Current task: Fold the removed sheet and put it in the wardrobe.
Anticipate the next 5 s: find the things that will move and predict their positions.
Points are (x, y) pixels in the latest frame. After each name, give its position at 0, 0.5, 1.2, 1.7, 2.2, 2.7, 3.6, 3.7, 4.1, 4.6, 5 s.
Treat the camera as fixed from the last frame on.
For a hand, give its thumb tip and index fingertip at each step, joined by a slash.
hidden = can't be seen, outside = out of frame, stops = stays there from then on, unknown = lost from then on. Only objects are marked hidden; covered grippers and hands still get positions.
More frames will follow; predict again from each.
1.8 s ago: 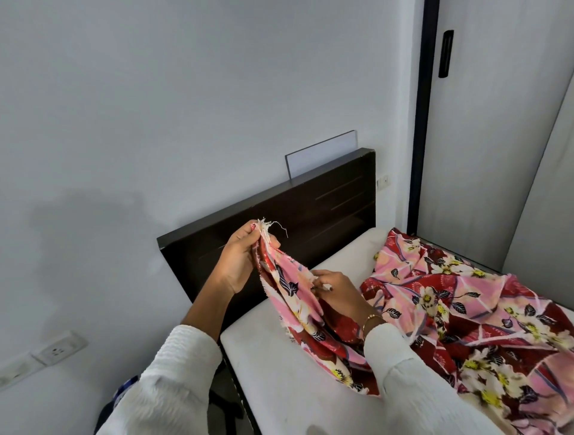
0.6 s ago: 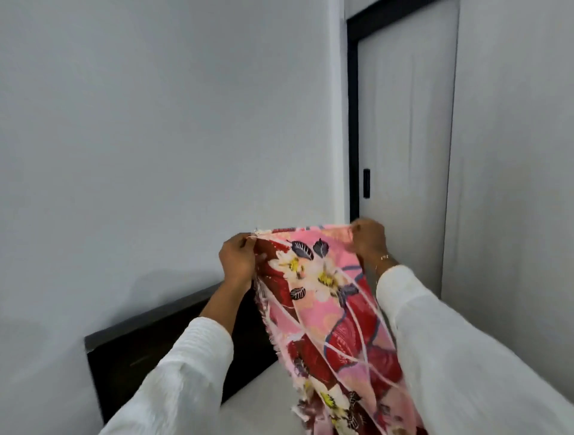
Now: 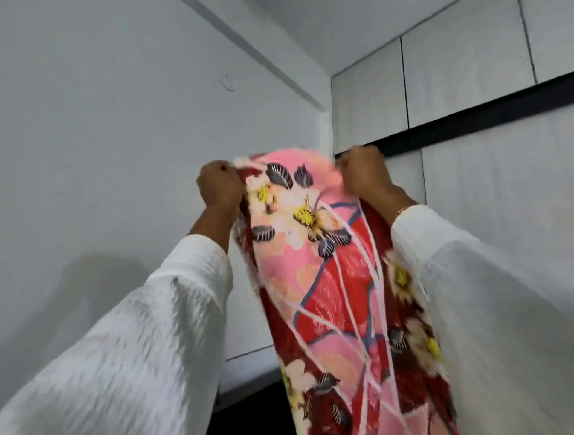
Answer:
pink and red floral bedsheet: (330, 296) (332, 334) outside outside outside outside outside outside outside outside outside
left hand: (229, 168)/(236, 168) (253, 212)/(263, 211) (311, 315)/(317, 325) (352, 357)/(362, 357) (329, 356)/(335, 357) (325, 369)/(331, 364) (335, 387)/(343, 383) (330, 387)/(339, 379) (336, 384)/(340, 373) (354, 407)/(367, 417) (369, 382)/(365, 392)
right hand: (350, 160)/(344, 156) (378, 205)/(372, 205) (384, 350)/(380, 340) (371, 376)/(373, 370) outside outside outside outside outside outside (411, 379)/(397, 376)

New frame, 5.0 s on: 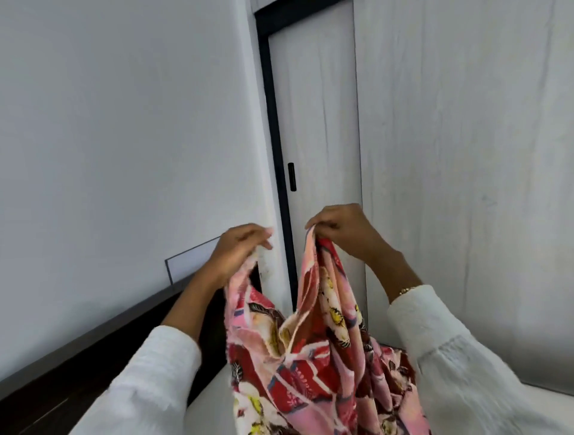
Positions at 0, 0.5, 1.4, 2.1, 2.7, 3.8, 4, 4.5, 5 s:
pink and red floral bedsheet: (309, 359) (301, 354) (294, 398) (330, 404) (324, 419) (302, 405) (303, 393) (299, 286) (298, 242)
left hand: (278, 232)/(277, 242) (274, 230)/(280, 231) (247, 235)/(254, 239) (235, 230)/(245, 231) (234, 230)/(243, 233) (233, 234)/(240, 233) (216, 238)/(226, 235) (201, 197)/(208, 198) (206, 186)/(220, 201)
right hand: (316, 223)/(306, 224) (300, 235)/(301, 236) (282, 332)/(272, 325) (263, 395)/(261, 426) (263, 404)/(255, 415) (317, 366)/(315, 362) (339, 337)/(334, 329) (376, 143)/(365, 143) (363, 72)/(348, 69)

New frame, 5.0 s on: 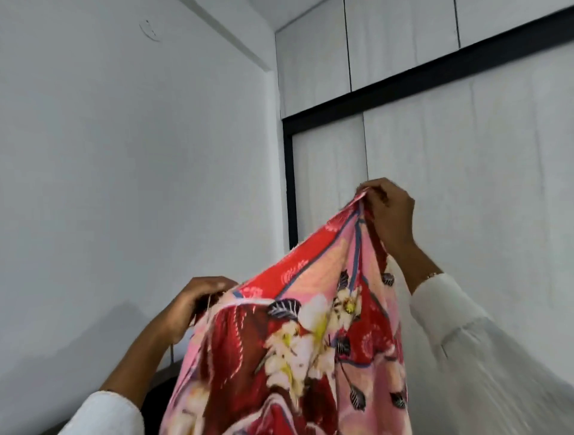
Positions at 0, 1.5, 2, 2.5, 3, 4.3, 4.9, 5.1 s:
pink and red floral bedsheet: (309, 341) outside outside outside outside outside outside outside
left hand: (230, 280)/(240, 294) (251, 267)/(256, 266) (235, 283)/(241, 281) (247, 297)/(253, 294) (262, 314)/(267, 312) (263, 341)/(265, 336) outside outside/(345, 410)
right hand: (370, 191)/(357, 188) (241, 396)/(231, 396) outside outside outside outside outside (378, 421)/(375, 417)

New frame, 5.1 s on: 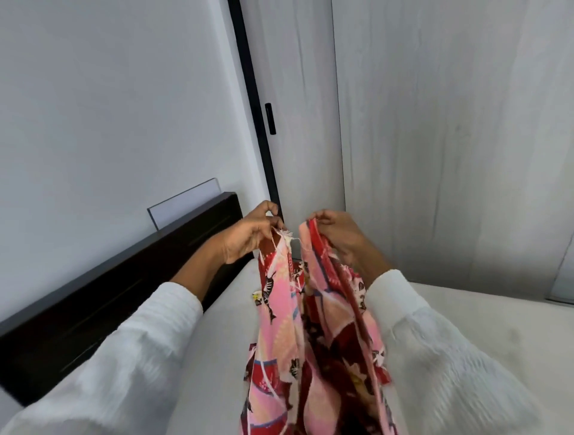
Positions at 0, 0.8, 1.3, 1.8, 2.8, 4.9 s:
pink and red floral bedsheet: (309, 345) (308, 341) (313, 332) (318, 340) (333, 344) (240, 131)
left hand: (270, 236)/(277, 218) (303, 233)/(301, 222) (311, 211)/(308, 206) (319, 177)/(319, 191) (331, 186)/(330, 196) outside
right hand: (311, 226)/(306, 222) (299, 232)/(301, 225) (305, 207)/(306, 201) (333, 273)/(342, 260) (397, 379)/(396, 374) outside

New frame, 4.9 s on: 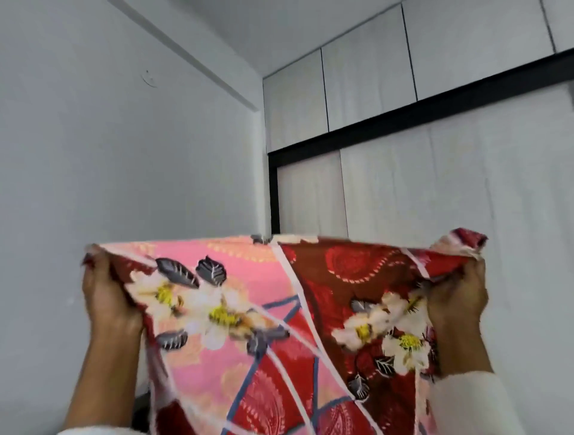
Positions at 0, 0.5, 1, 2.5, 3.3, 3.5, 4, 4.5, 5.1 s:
pink and red floral bedsheet: (283, 332) (296, 389) outside outside outside outside outside outside (313, 349)

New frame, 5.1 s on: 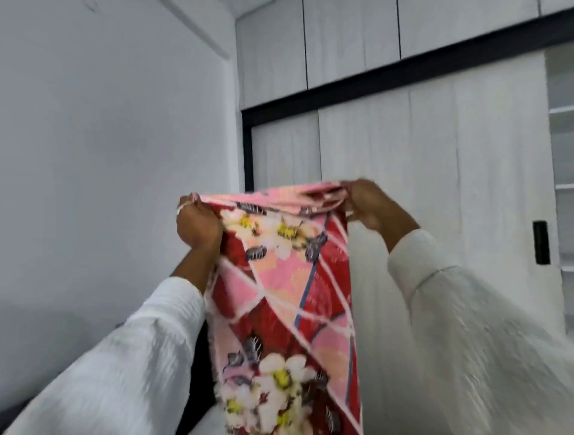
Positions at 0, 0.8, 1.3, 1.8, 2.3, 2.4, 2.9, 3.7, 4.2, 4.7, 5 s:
pink and red floral bedsheet: (283, 309) (319, 274) (354, 380) outside (368, 433) (373, 423) (395, 410) outside (408, 426) outside (400, 426)
left hand: (187, 194)/(192, 201) (266, 126)/(266, 132) (312, 225)/(312, 228) (313, 340)/(302, 341) outside outside (352, 384)/(365, 382) outside outside outside outside/(356, 432)
right hand: (337, 196)/(324, 192) (386, 126)/(380, 131) (308, 235)/(314, 241) (315, 250)/(317, 239) (372, 248)/(359, 236) (385, 245)/(370, 231) (381, 237)/(366, 225) (418, 252)/(407, 238) (413, 244)/(401, 230) (411, 253)/(397, 238) (411, 243)/(398, 231)

